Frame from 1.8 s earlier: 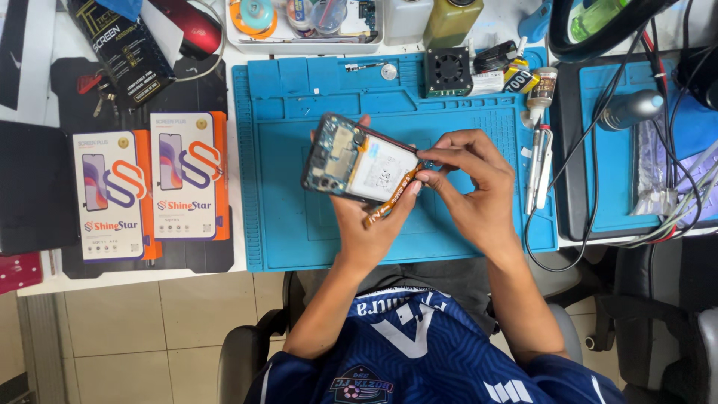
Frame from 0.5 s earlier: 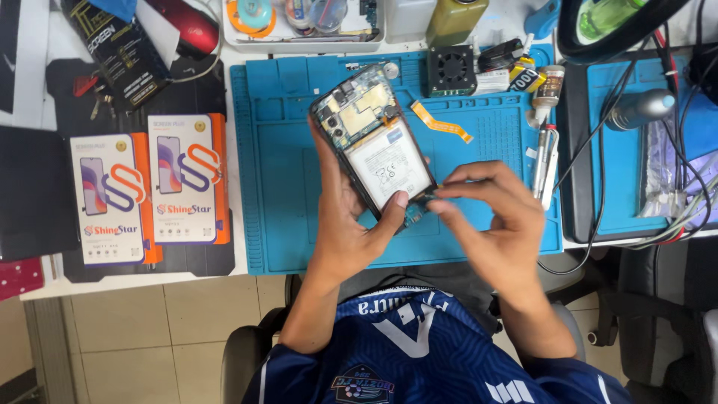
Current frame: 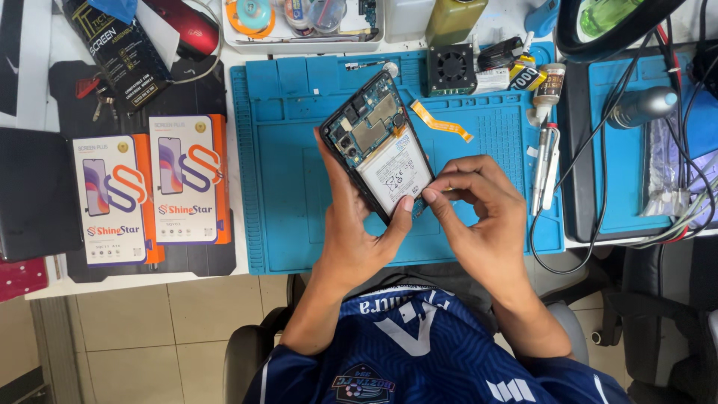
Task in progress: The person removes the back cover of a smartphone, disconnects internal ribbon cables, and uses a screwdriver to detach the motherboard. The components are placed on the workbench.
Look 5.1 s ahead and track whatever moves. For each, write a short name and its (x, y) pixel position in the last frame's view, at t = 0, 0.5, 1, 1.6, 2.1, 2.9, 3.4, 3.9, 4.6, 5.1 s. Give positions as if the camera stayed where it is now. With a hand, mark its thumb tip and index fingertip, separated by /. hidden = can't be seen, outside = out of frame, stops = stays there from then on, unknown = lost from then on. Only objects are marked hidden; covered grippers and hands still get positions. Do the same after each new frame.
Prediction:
opened smartphone: (379, 149) (378, 150) (379, 153) (372, 161) (371, 162) (375, 159) (382, 159) (400, 139) (403, 136) (406, 135)
left hand: (407, 201)/(314, 136) (406, 197)/(314, 129) (402, 201)/(316, 126) (400, 188)/(331, 132) (402, 186)/(331, 133) (405, 191)/(334, 122) (415, 223)/(329, 120) (429, 231)/(421, 202) (426, 219)/(414, 202) (427, 221)/(421, 202)
right hand: (427, 194)/(431, 181) (428, 187)/(431, 179) (440, 188)/(440, 172) (420, 207)/(428, 180) (421, 209)/(425, 182) (421, 206)/(424, 171) (423, 208)/(420, 164) (437, 198)/(442, 157) stops

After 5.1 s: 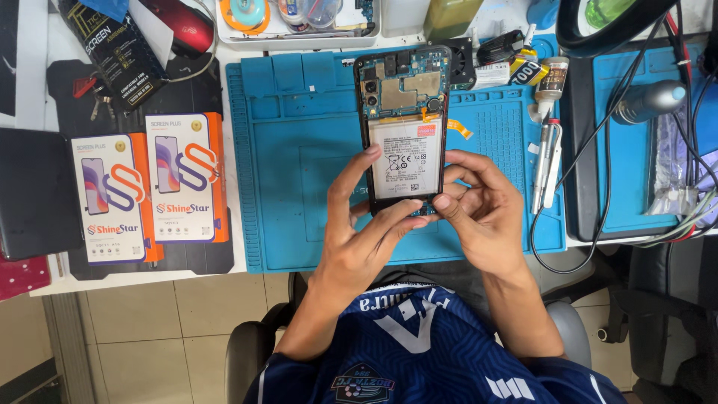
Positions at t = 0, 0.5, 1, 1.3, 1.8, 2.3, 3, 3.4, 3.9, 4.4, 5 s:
opened smartphone: (404, 132) (398, 140) (397, 165) (397, 163) (371, 146) (388, 137) (363, 193) (340, 192) (384, 211) (406, 240) (413, 226)
left hand: (425, 221)/(418, 201) (395, 247)/(346, 141) (411, 196)/(349, 93) (413, 193)/(341, 98) (403, 175)/(306, 114) (360, 169)/(315, 118) (317, 177)/(340, 114) (280, 185)/(314, 115) (305, 171)/(426, 130) (349, 180)/(463, 193) (422, 207)/(446, 168)
right hand: (438, 196)/(445, 153) (440, 195)/(434, 154) (434, 201)/(411, 175) (427, 193)/(406, 177) (438, 202)/(446, 184) (461, 195)/(459, 176) (439, 225)/(444, 225) (391, 250)/(405, 242) (475, 206)/(484, 202) (468, 189)/(452, 166) (456, 213)/(457, 198)

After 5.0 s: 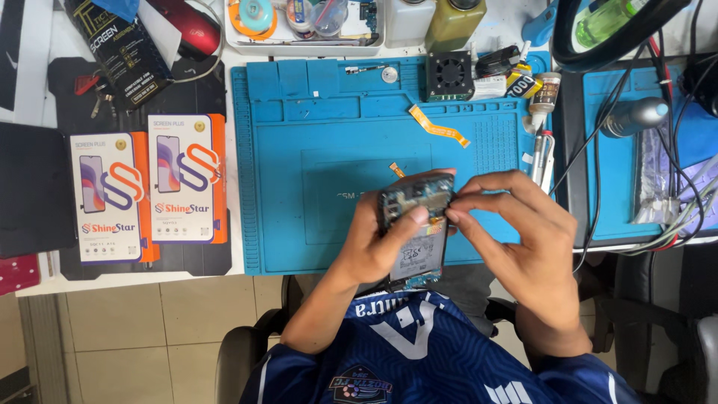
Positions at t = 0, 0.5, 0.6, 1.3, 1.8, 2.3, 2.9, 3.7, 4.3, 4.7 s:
opened smartphone: (416, 228) (391, 218) (394, 217) (404, 216) (406, 216) (413, 218) (403, 214) (375, 221) stops
silver screwdriver with red cap: (544, 155) (544, 155) (545, 180) (544, 206) (593, 163) (567, 214) (505, 200) (358, 171) (341, 169) (301, 163)
silver craft knife: (536, 159) (536, 159) (536, 159) (523, 181) (471, 131) stops
left hand: (425, 209)/(447, 173) (387, 183)/(414, 155) (390, 182)/(416, 155) (399, 181)/(426, 149) (404, 183)/(433, 153) (418, 195)/(440, 158) (404, 188)/(421, 154) (366, 184)/(385, 167) (368, 185)/(391, 176) (371, 185)/(397, 181)
right hand: (458, 216)/(459, 201) (540, 154)/(557, 145) (528, 164)/(551, 151) (539, 148)/(548, 136) (598, 150)/(618, 126) (576, 232)/(614, 218) (478, 230)/(531, 208) (431, 163)/(435, 138) (424, 171)/(417, 153) (428, 165)/(431, 144)

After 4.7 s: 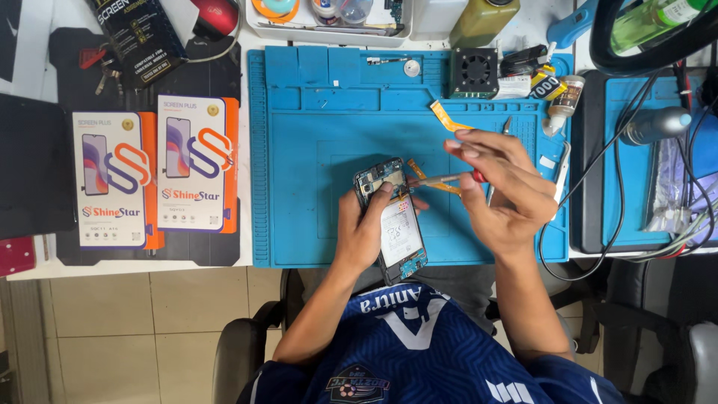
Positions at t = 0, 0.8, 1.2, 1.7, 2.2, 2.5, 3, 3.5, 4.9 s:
silver screwdriver with red cap: (443, 180) (433, 182) (422, 183) (422, 181) (427, 180) (436, 179) (434, 181) (424, 182) (441, 186)
right hand: (454, 165)/(460, 144) (448, 188)/(456, 168) (436, 195)/(437, 180) (438, 189)/(450, 174) (435, 188)/(451, 170) (433, 198)/(455, 169) (447, 189)/(445, 174) (439, 196)/(431, 177) (421, 195)/(419, 183)

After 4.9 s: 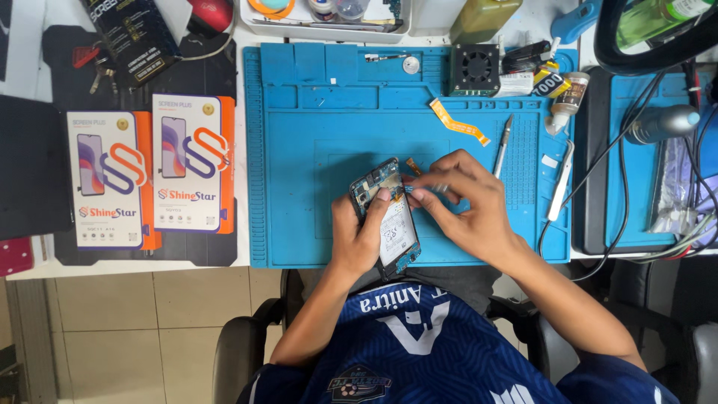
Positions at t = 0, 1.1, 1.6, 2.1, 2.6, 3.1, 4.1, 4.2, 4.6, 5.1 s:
opened smartphone: (386, 219) (392, 234) (392, 234) (391, 233) (394, 232) (391, 231) (392, 234) (392, 231) (368, 219) (363, 220)
silver screwdriver with red cap: (442, 189) (413, 219) (412, 216) (437, 225) (427, 227) (418, 226) (440, 228) (439, 213) (427, 203) (431, 191)
left hand: (387, 189)/(405, 183) (395, 206)/(413, 215) (388, 197)/(414, 211) (367, 189)/(417, 205) (383, 193)/(418, 209) (378, 193)/(409, 210) (367, 178)/(418, 204) (363, 177)/(417, 195) (321, 176)/(377, 162) (316, 177)/(371, 161)
right hand: (422, 197)/(419, 185) (439, 215)/(430, 196) (432, 212)/(426, 192) (439, 213)/(426, 199) (444, 212)/(425, 196) (440, 208)/(419, 185) (459, 206)/(445, 195) (456, 204)/(447, 189) (443, 201)/(435, 188) (435, 198)/(433, 183)

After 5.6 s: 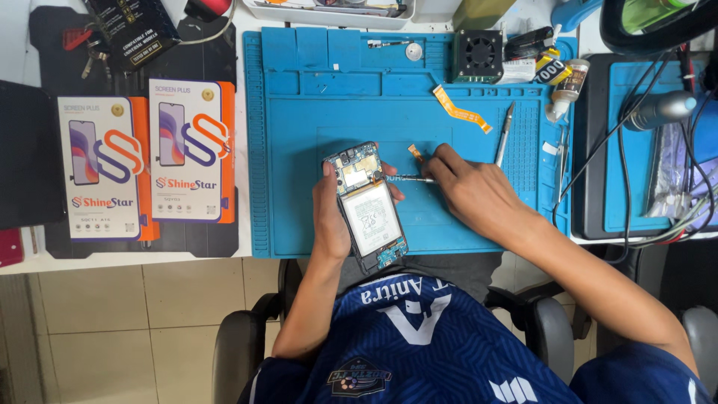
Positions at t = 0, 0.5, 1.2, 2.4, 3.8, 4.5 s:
opened smartphone: (366, 208) (357, 213) (368, 212) (385, 209) (412, 218) (409, 212)
orange ribbon cable: (416, 154) (416, 154) (426, 166) hidden (448, 125) (448, 125)
silver screwdriver with red cap: (423, 180) (393, 68) (455, 149) (447, 164) (491, 189) (490, 191)
left hand: (322, 164)/(376, 152) (314, 167)/(369, 154) (324, 163)/(383, 152) (342, 161)/(404, 146) (375, 191)/(438, 158) (369, 179)/(437, 160)
right hand: (445, 181)/(431, 169) (397, 77)/(396, 71) (447, 174)/(454, 154) (450, 178)/(453, 168) (449, 194)/(461, 180) (444, 194)/(453, 172)

